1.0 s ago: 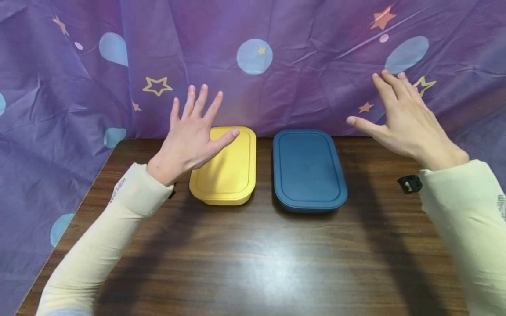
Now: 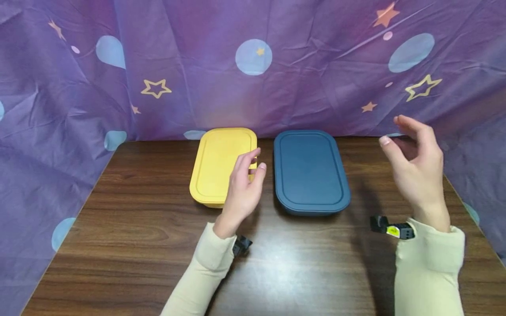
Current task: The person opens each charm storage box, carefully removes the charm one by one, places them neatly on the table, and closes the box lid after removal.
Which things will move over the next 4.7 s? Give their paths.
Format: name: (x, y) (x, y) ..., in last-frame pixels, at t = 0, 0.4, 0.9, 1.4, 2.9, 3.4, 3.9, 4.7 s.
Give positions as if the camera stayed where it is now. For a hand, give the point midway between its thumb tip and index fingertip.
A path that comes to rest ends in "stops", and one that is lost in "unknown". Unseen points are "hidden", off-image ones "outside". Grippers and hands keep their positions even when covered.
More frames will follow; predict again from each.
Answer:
left hand: (269, 156) (285, 173) (287, 178) stops
right hand: (392, 129) (378, 156) (355, 170) (346, 183) (345, 185) (344, 184) (344, 183) (347, 180)

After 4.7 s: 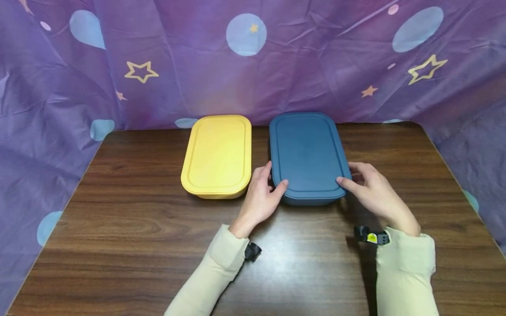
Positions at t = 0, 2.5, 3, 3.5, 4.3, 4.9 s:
blue box lid: (308, 154) hidden hidden hidden (411, 151) (414, 149)

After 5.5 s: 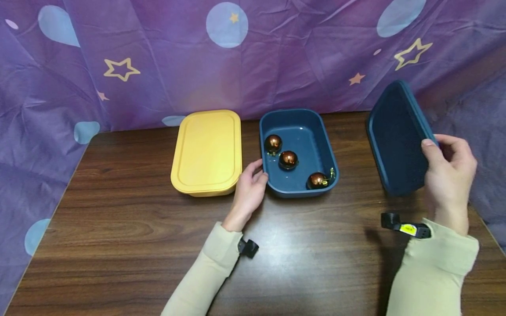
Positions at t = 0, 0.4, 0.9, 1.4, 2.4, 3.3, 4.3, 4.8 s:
blue box lid: (400, 138) (388, 137) (362, 126) (362, 136) (371, 152) (370, 153) stops
left hand: (272, 165) (272, 165) (272, 165) (272, 166) (272, 165) (272, 165) (260, 156) (243, 152)
right hand: (430, 139) (407, 140) (375, 153) (364, 162) (355, 178) (351, 180) (362, 164) (338, 145)

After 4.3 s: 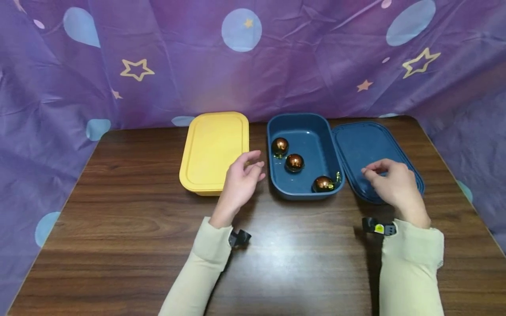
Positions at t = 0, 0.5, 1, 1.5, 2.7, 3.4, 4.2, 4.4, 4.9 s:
left hand: (268, 157) (252, 153) (201, 141) (182, 145) (194, 163) stops
right hand: (368, 169) (345, 149) (299, 137) (254, 152) (250, 169) (250, 169) (250, 168) stops

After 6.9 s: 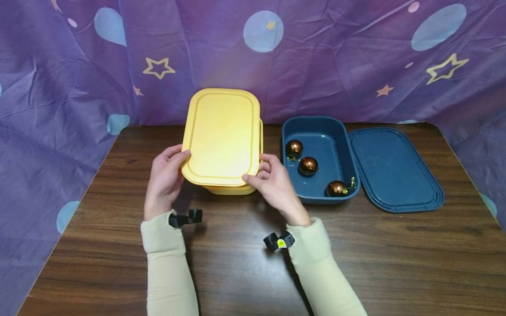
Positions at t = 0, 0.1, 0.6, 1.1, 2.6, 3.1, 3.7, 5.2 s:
yellow box lid: (221, 137) (221, 136) (216, 137) (211, 140) (143, 152) (144, 156) (164, 136) (167, 163)
left hand: (198, 149) (198, 148) (194, 147) (188, 147) (129, 153) (143, 153) (173, 154) (200, 177)

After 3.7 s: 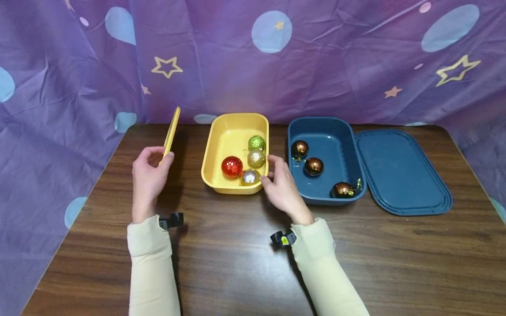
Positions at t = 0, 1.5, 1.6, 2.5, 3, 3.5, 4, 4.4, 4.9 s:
yellow box lid: (171, 134) (172, 161) stops
left hand: (179, 152) (205, 175) (206, 176) (205, 174) (204, 171) (200, 161) (211, 156) (213, 158) (215, 160)
right hand: (272, 166) (271, 167) (271, 167) (271, 167) (270, 167) (270, 167) (270, 167) (266, 166) (254, 162)

